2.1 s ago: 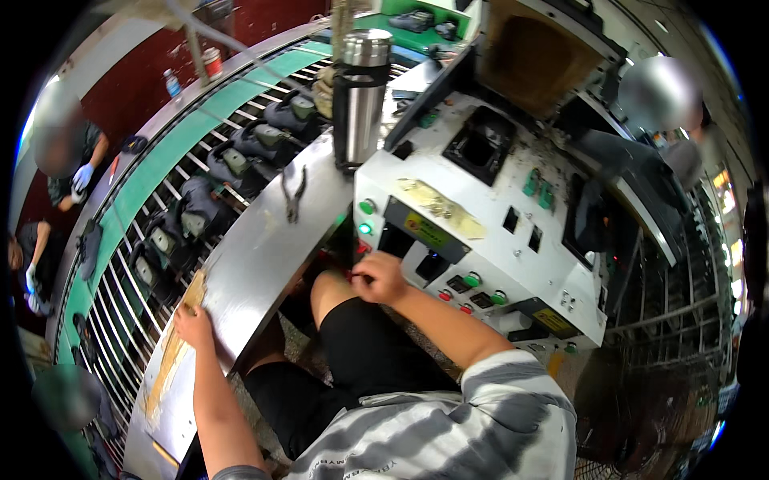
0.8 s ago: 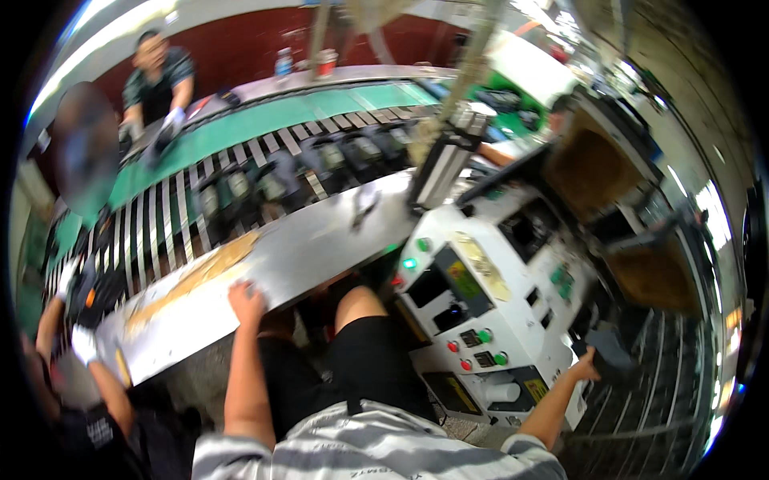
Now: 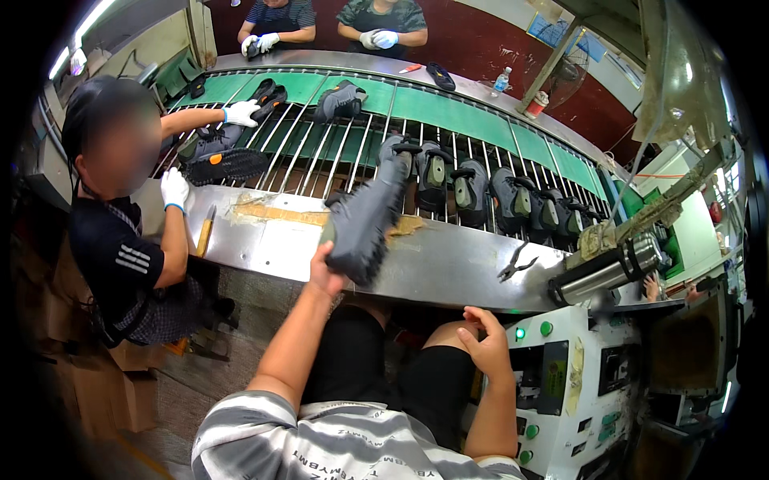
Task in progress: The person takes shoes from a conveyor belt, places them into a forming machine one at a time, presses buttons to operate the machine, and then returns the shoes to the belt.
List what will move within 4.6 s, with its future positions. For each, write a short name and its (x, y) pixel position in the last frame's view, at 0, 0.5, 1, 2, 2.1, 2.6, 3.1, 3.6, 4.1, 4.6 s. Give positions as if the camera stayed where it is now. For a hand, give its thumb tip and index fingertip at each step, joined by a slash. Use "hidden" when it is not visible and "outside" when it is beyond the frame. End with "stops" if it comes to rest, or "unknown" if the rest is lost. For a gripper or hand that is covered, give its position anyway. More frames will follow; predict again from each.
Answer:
grey shoe with green last: (364, 222) (346, 161) stops
grey shoe with green last: (226, 166) (226, 166) (228, 164) (335, 259) (355, 288) (474, 400) (462, 446) outside (599, 470) (606, 470)
left hand: (330, 241)/(350, 232) (346, 176)/(337, 155) (235, 152)/(210, 176) (279, 262)/(339, 253) (302, 276)/(366, 279) (407, 362)/(432, 359) (482, 380)/(490, 374) (397, 262)/(396, 265) (393, 271)/(389, 271) (477, 439)/(478, 435)
right hand: (460, 331)/(468, 311) (400, 258)/(404, 252) (396, 253)/(400, 252) (396, 240)/(391, 243) (410, 243)/(383, 235) (536, 394)/(529, 397) (493, 449)/(473, 428) outside (611, 460)/(618, 473) outside

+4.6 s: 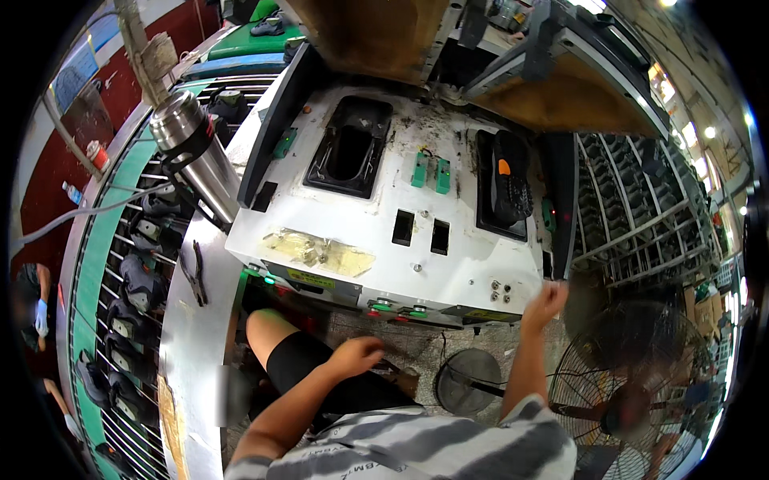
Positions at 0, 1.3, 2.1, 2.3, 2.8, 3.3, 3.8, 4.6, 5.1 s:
grey shoe with green last: (93, 378) (93, 378) (152, 433) (209, 437) (284, 396) (334, 280) (366, 133) (353, 135) (347, 137)
left hand: (381, 355)/(380, 347) (109, 386)/(110, 400) (178, 471)/(173, 455) (227, 476)/(221, 446) (224, 402)/(232, 367) (218, 331)/(223, 331) (214, 360)/(215, 359) (208, 360)/(210, 359) (244, 297)/(247, 285)
right hand: (545, 283)/(545, 291) (206, 377)/(207, 375) (187, 375)/(188, 384) (179, 381)/(171, 401) (327, 363)/(290, 368) (387, 305)/(359, 265) (353, 120)/(390, 103) (336, 134)/(371, 117) (365, 334)/(367, 333)

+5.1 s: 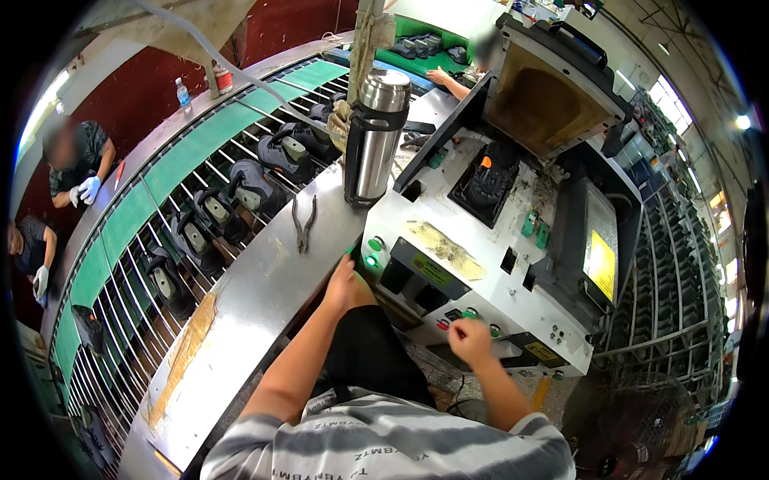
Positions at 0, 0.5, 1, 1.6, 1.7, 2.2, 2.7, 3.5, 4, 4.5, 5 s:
grey shoe with green last: hidden hidden hidden hidden hidden hidden (570, 261) (583, 243) (600, 251) (511, 252) (168, 300)
grey shoe with green last: (88, 328) (88, 328) (88, 328) (94, 329) (96, 333) (184, 370) (239, 305) (293, 284) (290, 285) stops
left hand: (348, 263)/(348, 255) (288, 315)/(291, 307) (145, 353)/(126, 354) (109, 338)/(94, 328) (108, 341)/(96, 334) (216, 390)/(194, 374) (258, 329)/(236, 318) (332, 326)/(332, 312) (337, 327)/(334, 312) (364, 340)/(348, 300) (170, 328)/(170, 316)
right hand: (453, 327)/(453, 328) (391, 335)/(391, 335) (256, 339)/(258, 339) (259, 345)/(263, 345) (260, 346)/(266, 345) (289, 322)/(291, 324) (412, 303)/(412, 306) (576, 242)/(602, 240) (581, 259)/(608, 268) (508, 278)/(511, 260) (313, 296)/(315, 263)

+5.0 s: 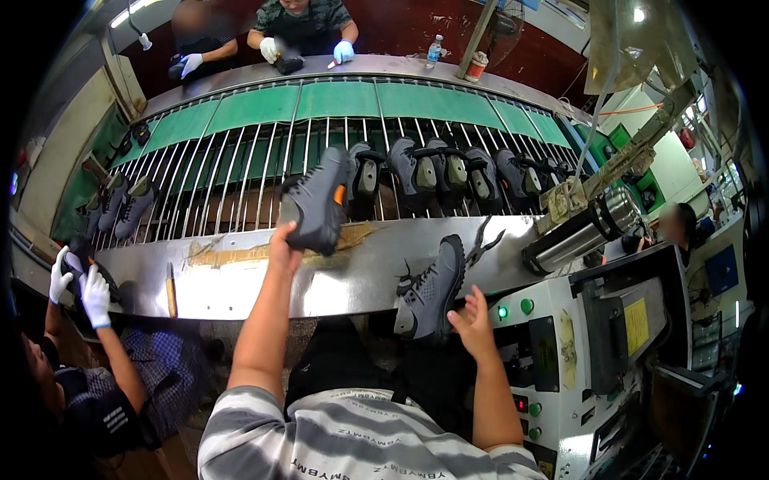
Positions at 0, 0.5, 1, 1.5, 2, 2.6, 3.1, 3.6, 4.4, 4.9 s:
grey shoe with green last: (316, 202) (315, 177) (336, 177) stops
grey shoe with green last: hidden hidden hidden hidden (622, 326) (622, 326) (622, 326) (630, 322) (621, 354) (395, 260)
grey shoe with green last: (433, 292) (429, 292) (477, 363) (636, 448) (627, 428) (623, 428) (623, 428) hidden hidden hidden
left hand: (291, 223)/(297, 213) (316, 187)/(301, 168) (417, 274)/(420, 272) (422, 273)/(424, 273) (417, 274)/(419, 274) (495, 429)/(492, 425) (473, 340)/(471, 342) (348, 278)/(347, 279) (361, 283)/(361, 282) (346, 276)/(372, 265)
right hand: (449, 315)/(469, 289) (435, 322)/(453, 298) (481, 402)/(506, 366) (624, 459)/(637, 463) (622, 425)/(630, 430) outside (519, 439)/(525, 442) (623, 308)/(640, 324) (599, 340)/(609, 347) (438, 311)/(448, 295)

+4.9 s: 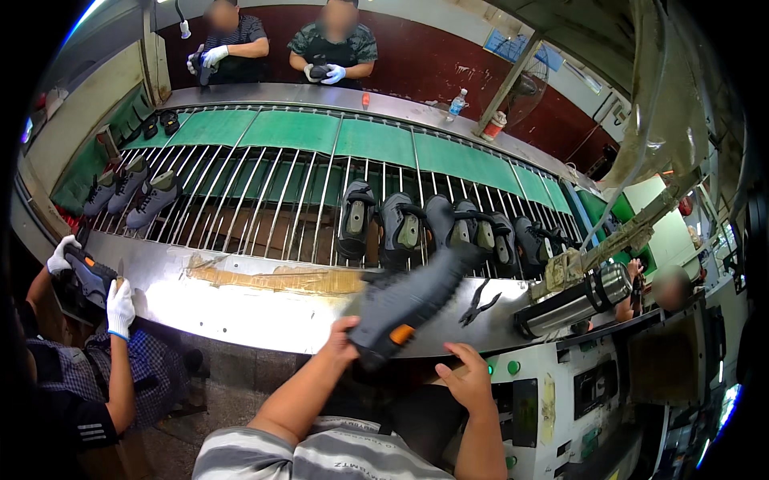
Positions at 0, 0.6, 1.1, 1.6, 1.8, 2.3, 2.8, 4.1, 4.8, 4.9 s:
grey shoe with green last: (406, 310) (311, 209) (306, 215) (326, 212) stops
grey shoe with green last: hidden (268, 133) (268, 133) (268, 133) (273, 135) (265, 167) (359, 307) (597, 391) (596, 384) (596, 384)
left hand: (356, 318)/(380, 310) (308, 221)/(295, 204) (293, 239)/(282, 233) (271, 163)/(258, 168) (283, 140)/(259, 150) (249, 164)/(254, 166) (331, 325)/(366, 325) (380, 332)/(376, 338) (495, 358)/(495, 359) (477, 356)/(480, 358)
right hand: (442, 364)/(452, 350) (466, 412)/(474, 407) (449, 390)/(463, 379) (407, 359)/(412, 347) (374, 343)/(377, 335) (369, 339)/(372, 333) (406, 348)/(410, 315) (609, 380)/(621, 390) outside outside

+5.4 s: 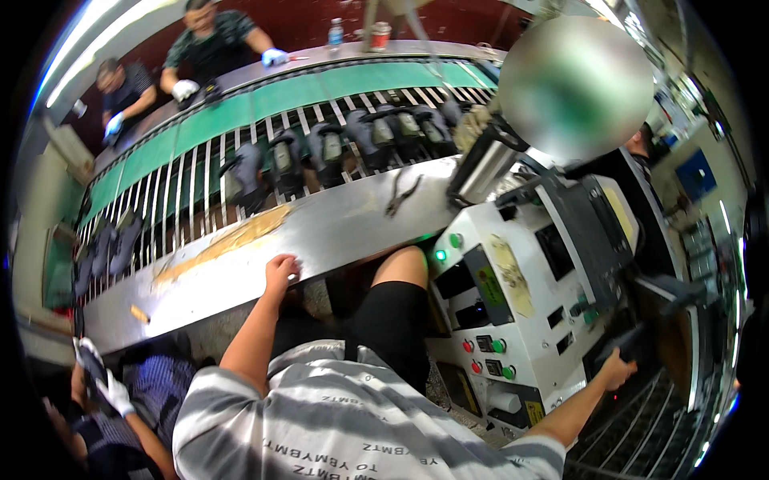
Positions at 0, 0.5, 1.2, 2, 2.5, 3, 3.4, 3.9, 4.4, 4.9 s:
grey shoe with green last: (625, 348) (593, 358) (205, 247) (214, 242) (224, 186) stops
grey shoe with green last: hidden hidden (166, 218) (166, 218) (166, 218) (166, 218) (178, 206) (241, 260) (531, 339) (635, 371)
left hand: (290, 259)/(295, 258) (386, 307)/(394, 294) (195, 274)/(195, 261) (220, 263)/(200, 248) (228, 196)/(213, 189) (209, 214)/(190, 201) (170, 217)/(172, 216) (215, 298)/(230, 278) (438, 355)/(451, 347) (440, 332)/(434, 336)
right hand: (617, 350)/(632, 363) (566, 361)/(581, 356) (383, 303)/(384, 290) (414, 311)/(416, 313) (419, 315)/(421, 317) (421, 314)/(422, 316) (418, 311)/(421, 314) (332, 306)/(360, 265) (529, 372)/(536, 340) (639, 368)/(649, 378)

